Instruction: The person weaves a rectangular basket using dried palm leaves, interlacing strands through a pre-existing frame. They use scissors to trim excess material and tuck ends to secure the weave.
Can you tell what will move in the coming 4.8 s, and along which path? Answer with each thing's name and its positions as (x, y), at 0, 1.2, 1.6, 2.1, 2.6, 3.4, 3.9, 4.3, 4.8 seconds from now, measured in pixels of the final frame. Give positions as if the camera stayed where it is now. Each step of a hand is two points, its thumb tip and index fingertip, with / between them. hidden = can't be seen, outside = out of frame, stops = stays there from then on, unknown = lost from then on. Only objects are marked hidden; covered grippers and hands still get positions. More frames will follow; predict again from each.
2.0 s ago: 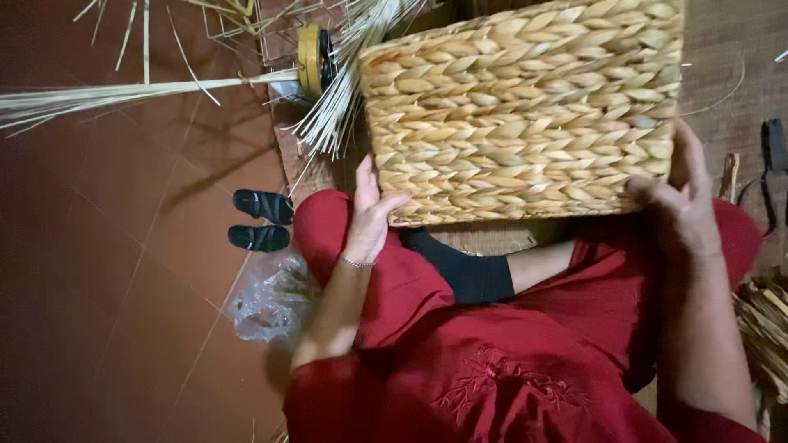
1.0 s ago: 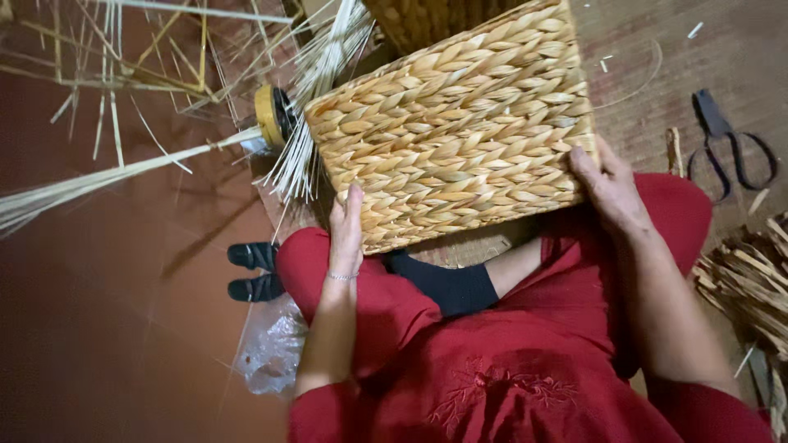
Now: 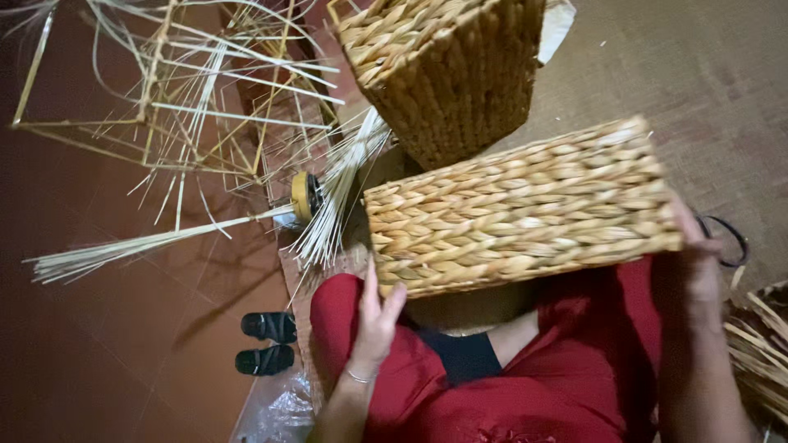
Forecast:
finished woven rectangular basket: (520, 212) outside (724, 101) stops
partly woven basket with yellow frame: (441, 68) (441, 68) (441, 68) (562, 75) (538, 183) (529, 226) (554, 233) (530, 226) (542, 219)
left hand: (401, 283)/(378, 246) (638, 37)/outside (411, 69)/(379, 53) (462, 149)/(443, 122) (458, 249)/(428, 216) (447, 251)/(421, 217) (474, 292)/(456, 252) (442, 281)/(380, 242) (554, 257)/(561, 215)
right hand: (721, 245)/(649, 179) outside outside (693, 114)/(712, 84) (638, 218)/(659, 184) (615, 261)/(643, 222) (664, 255)/(687, 210) (618, 251)/(655, 208) (621, 251)/(661, 215)

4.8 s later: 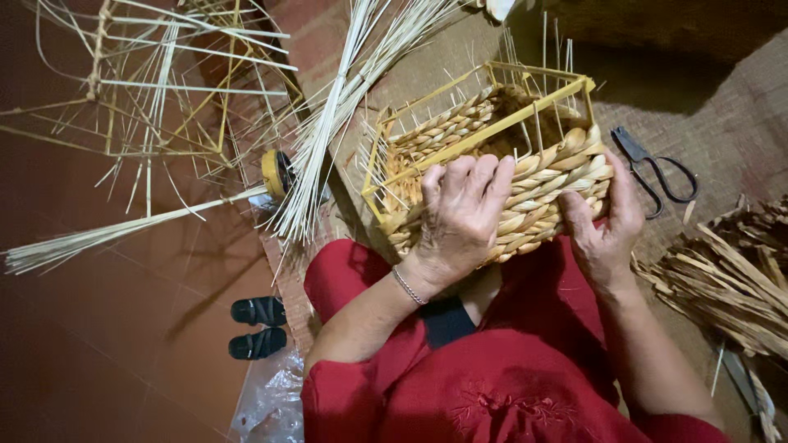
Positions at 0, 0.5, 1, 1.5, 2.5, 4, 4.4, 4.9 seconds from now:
partly woven basket with yellow frame: (490, 166) (495, 163) (492, 167) (486, 177) (479, 170) (476, 161) (463, 170) (447, 176)
left hand: (504, 200)/(505, 156) (499, 199)/(517, 161) (492, 196)/(531, 158) (421, 217)/(428, 197) (435, 222)/(428, 188) (391, 211)/(346, 184) (370, 210)/(369, 185) (353, 208)/(363, 199)
right hand: (567, 190)/(600, 150) (568, 192)/(605, 148) (571, 190)/(603, 154) (575, 183)/(609, 147) (485, 221)/(463, 199) (571, 143)/(602, 102) (557, 172)/(575, 136) (558, 193)/(563, 151)

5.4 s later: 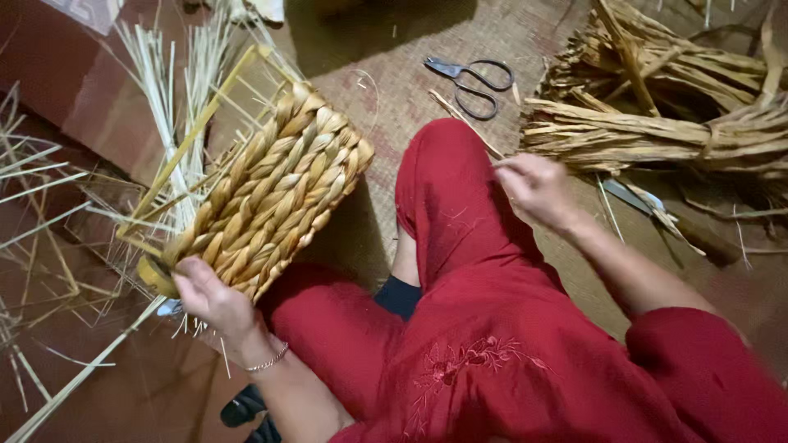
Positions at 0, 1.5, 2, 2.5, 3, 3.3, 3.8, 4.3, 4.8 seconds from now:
partly woven basket with yellow frame: (252, 185) (248, 198) (248, 198) (257, 200) (264, 194) (273, 181) (277, 185) stops
dried palm leaf strand: hidden (390, 196) (352, 240) (257, 199) (197, 193) (202, 190) (200, 203) (184, 221) (208, 265)
left hand: (187, 263)/(191, 243) (358, 234)/(324, 207) (342, 257)/(321, 243) (210, 260)/(199, 247) (186, 233)/(178, 222) (209, 227)/(208, 232) (210, 219)/(219, 222) (197, 222)/(216, 222) (196, 284)/(200, 284)
right hand: (502, 171)/(497, 172) (435, 173)/(423, 170) (390, 220)/(366, 214) (313, 183)/(298, 178) (210, 182)/(215, 178) (208, 173)/(212, 171) (224, 191)/(202, 191) (232, 232)/(208, 207) (233, 216)/(240, 195)

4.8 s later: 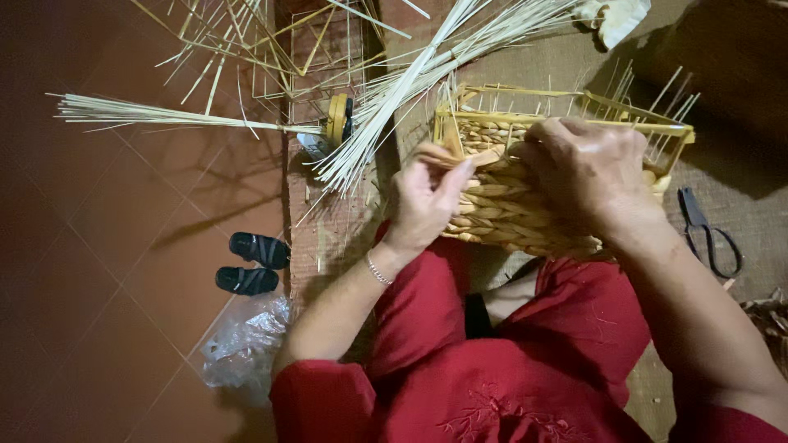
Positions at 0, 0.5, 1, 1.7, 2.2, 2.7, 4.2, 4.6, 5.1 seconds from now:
partly woven basket with yellow frame: (557, 170) (551, 170) (562, 168) (556, 161) (558, 162) (558, 162) (564, 163) (555, 160) (588, 177)
dried palm leaf strand: (474, 159) (446, 176) (507, 179) (436, 201) (405, 193) (405, 191) (390, 185) (449, 185) (501, 198)
left hand: (464, 162)/(461, 164) (406, 186)/(396, 173) (476, 217)/(471, 169) (465, 159)/(466, 156) (451, 155)/(462, 151) (452, 165)/(450, 150) (466, 159)/(465, 124) (436, 138)/(424, 142) (475, 152)/(460, 160)
right hand: (527, 152)/(542, 145) (555, 150)/(553, 127) (498, 234)/(504, 204) (599, 164)/(628, 134) (535, 191)/(535, 172) (504, 175)/(496, 138) (498, 140)/(494, 145) (494, 134)/(493, 126) (696, 192)/(713, 167)

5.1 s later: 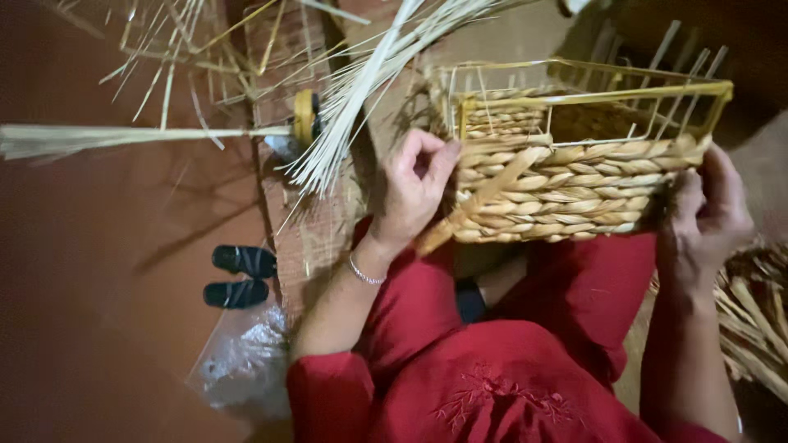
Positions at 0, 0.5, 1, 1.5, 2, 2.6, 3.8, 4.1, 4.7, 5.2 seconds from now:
partly woven basket with yellow frame: (576, 158) (606, 164) (608, 164) (627, 186) (607, 181) (598, 171) (618, 171) (601, 167) stops
dried palm leaf strand: (486, 191) (532, 224) (517, 212) (536, 230) (521, 218) (514, 207) (533, 233) (527, 226) (523, 223) (534, 216)
long thin dried palm leaf strand: hidden hidden hidden hidden hidden hidden (641, 322) (475, 253) (418, 275) (398, 230)
left hand: (454, 145)/(440, 154) (498, 190)/(481, 190) (486, 175)/(475, 174) (498, 188)/(488, 199) (486, 180)/(478, 189) (478, 174)/(473, 176) (497, 223)/(502, 217) (351, 174)/(375, 173) (510, 213)/(504, 205) (533, 189)/(557, 178)
right hand: (690, 164)/(706, 136) (728, 182)/(754, 155) (561, 161)/(572, 136) (581, 162)/(594, 156) (787, 322)/(787, 319) outside (563, 212)/(562, 206) (588, 166)/(591, 154) (566, 182)/(571, 177) (566, 185)/(570, 182)

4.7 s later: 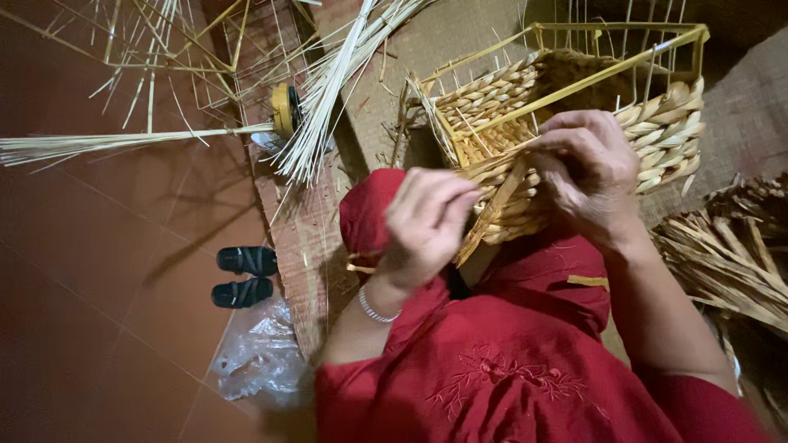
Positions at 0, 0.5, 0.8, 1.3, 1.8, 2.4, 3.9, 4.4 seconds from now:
dried palm leaf strand: (499, 201) (508, 191) (510, 196) (451, 198) (454, 153) (462, 176) (437, 191) (462, 185)
long thin dried palm leaf strand: (400, 265) (377, 223) (369, 253) (364, 258) (365, 265) (412, 283) (355, 194) (424, 131)
left hand: (481, 191)/(471, 183) (505, 165)/(525, 151) (488, 197)/(512, 171) (468, 202)/(477, 183) (483, 162)/(473, 140) (460, 186)/(438, 153) (446, 241)/(448, 229) (455, 172)/(453, 164)
right hand: (536, 154)/(538, 148) (536, 157)/(537, 153) (523, 139)/(528, 127) (518, 167)/(507, 141) (513, 154)/(513, 147) (502, 178)/(499, 159) (489, 156)/(496, 153) (474, 171)/(474, 150)

